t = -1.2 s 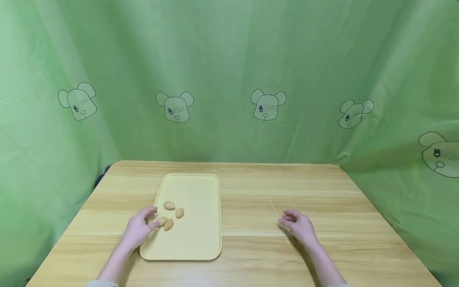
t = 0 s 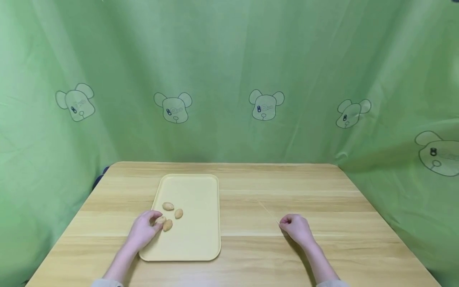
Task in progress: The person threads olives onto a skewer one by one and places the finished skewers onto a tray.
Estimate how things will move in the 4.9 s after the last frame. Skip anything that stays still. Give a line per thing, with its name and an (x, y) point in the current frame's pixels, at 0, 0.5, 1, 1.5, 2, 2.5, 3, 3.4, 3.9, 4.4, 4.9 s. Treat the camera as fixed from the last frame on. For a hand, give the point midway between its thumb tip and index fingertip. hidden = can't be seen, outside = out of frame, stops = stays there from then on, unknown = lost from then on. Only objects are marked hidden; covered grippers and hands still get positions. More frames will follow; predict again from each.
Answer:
thin wooden skewer: (273, 217) (264, 213) (261, 204) (266, 208) (255, 215) (246, 220) (239, 222) stops
tan olive: (160, 220) (159, 217) (160, 213) (170, 212) (181, 214) (189, 215) (193, 215) (194, 216) (196, 217) (198, 217) (202, 217)
left hand: (174, 218) (173, 215) (173, 210) (184, 210) (196, 213) (203, 212) (206, 214) (207, 215) (208, 216) (210, 216) (213, 216)
right hand: (291, 224) (291, 223) (291, 218) (297, 219) (289, 222) (283, 224) (278, 225) (278, 226) (277, 226) stops

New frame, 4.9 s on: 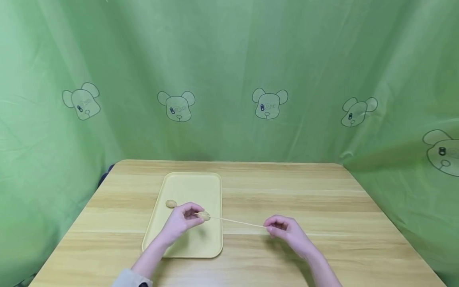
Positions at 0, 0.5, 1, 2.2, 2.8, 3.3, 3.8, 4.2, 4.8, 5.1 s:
thin wooden skewer: (241, 222) (240, 217) (239, 217) (239, 212) (238, 214) (235, 214) (231, 214) (228, 214) stops
tan olive: (204, 215) (204, 213) (204, 210) (202, 205) (201, 207) (204, 208) (206, 210) (207, 210) (210, 212) (212, 213)
left hand: (216, 215) (215, 212) (214, 209) (213, 204) (212, 207) (213, 207) (215, 209) (217, 208) (219, 210) (221, 212)
right hand: (276, 226) (285, 224) (283, 220) (282, 218) (281, 219) (277, 220) (274, 220) (272, 220) (268, 220) (267, 220)

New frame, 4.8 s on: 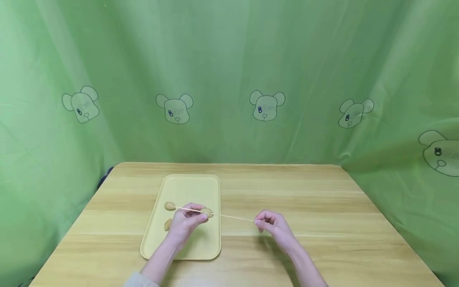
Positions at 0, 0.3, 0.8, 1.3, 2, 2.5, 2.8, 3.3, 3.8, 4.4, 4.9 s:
thin wooden skewer: (224, 216) (224, 216) (223, 216) (220, 216) (220, 218) (223, 216) (222, 216) (230, 208) (240, 207) (246, 208) (247, 208)
tan olive: (207, 213) (210, 214) (215, 215) (218, 216) (225, 219) (226, 217) (226, 218) (232, 211) (246, 210) (251, 211) (253, 212)
left hand: (217, 212) (219, 213) (226, 214) (228, 216) (235, 219) (236, 217) (236, 216) (232, 211) (206, 205) (184, 207) (182, 215)
right hand: (266, 221) (265, 221) (264, 221) (262, 223) (263, 225) (262, 221) (259, 221) (264, 215) (278, 215) (283, 217) (284, 218)

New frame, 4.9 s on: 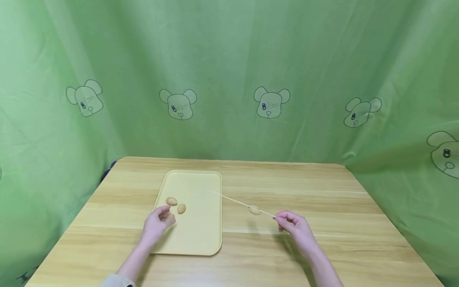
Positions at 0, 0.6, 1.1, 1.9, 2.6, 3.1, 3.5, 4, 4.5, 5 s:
thin wooden skewer: (249, 206) (248, 208) (248, 208) (248, 208) (241, 218) (242, 220) stops
tan olive: (255, 210) (252, 212) (253, 212) (254, 213) (249, 222) (250, 224) (249, 224) stops
tan olive: (171, 219) (171, 217) (174, 216) (188, 212) (192, 211) (193, 212) (194, 213) stops
left hand: (184, 211) (184, 211) (189, 211) (202, 208) (206, 208) (206, 210) stops
right hand: (286, 217) (284, 218) (284, 219) (285, 220) (280, 223) stops

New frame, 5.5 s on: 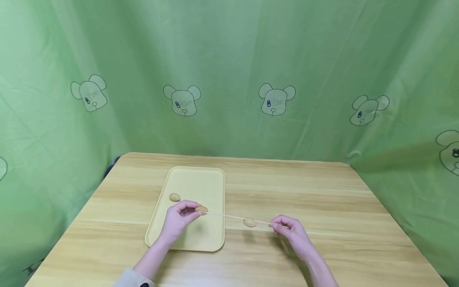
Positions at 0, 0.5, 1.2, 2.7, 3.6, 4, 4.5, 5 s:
thin wooden skewer: (242, 218) (241, 217) (240, 216) (236, 218) (235, 216) (231, 214) stops
tan olive: (250, 222) (248, 221) (248, 221) (242, 221) (241, 219) (238, 218) stops
tan olive: (202, 210) (203, 210) (206, 210) (209, 214) (212, 212) (211, 210) (212, 210) (216, 210)
left hand: (212, 210) (212, 209) (215, 209) (219, 213) (222, 211) (222, 209) (222, 208) (225, 209)
right hand: (282, 224) (280, 222) (280, 223) (273, 223) (272, 220) (269, 220) (267, 218) (266, 218)

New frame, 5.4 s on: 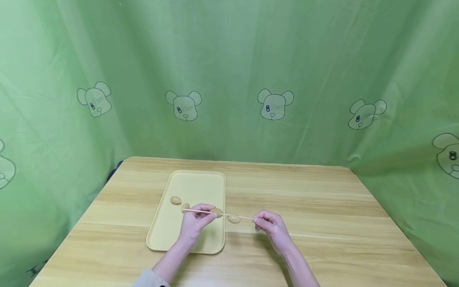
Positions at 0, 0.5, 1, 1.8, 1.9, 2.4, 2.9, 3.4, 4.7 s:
thin wooden skewer: (228, 214) (227, 215) (229, 216) (232, 217) (232, 217) (235, 213) (246, 210) (252, 211) (250, 213)
tan olive: (234, 218) (232, 219) (235, 219) (237, 220) (237, 221) (241, 217) (252, 216) (257, 216) (255, 218)
tan olive: (217, 212) (218, 213) (220, 213) (222, 215) (223, 215) (227, 212) (238, 210) (244, 209) (242, 212)
left hand: (227, 211) (229, 211) (231, 211) (232, 213) (234, 213) (229, 209) (206, 201) (194, 200) (198, 202)
right hand: (265, 220) (264, 221) (267, 220) (267, 222) (268, 223) (271, 220) (283, 220) (287, 220) (285, 223)

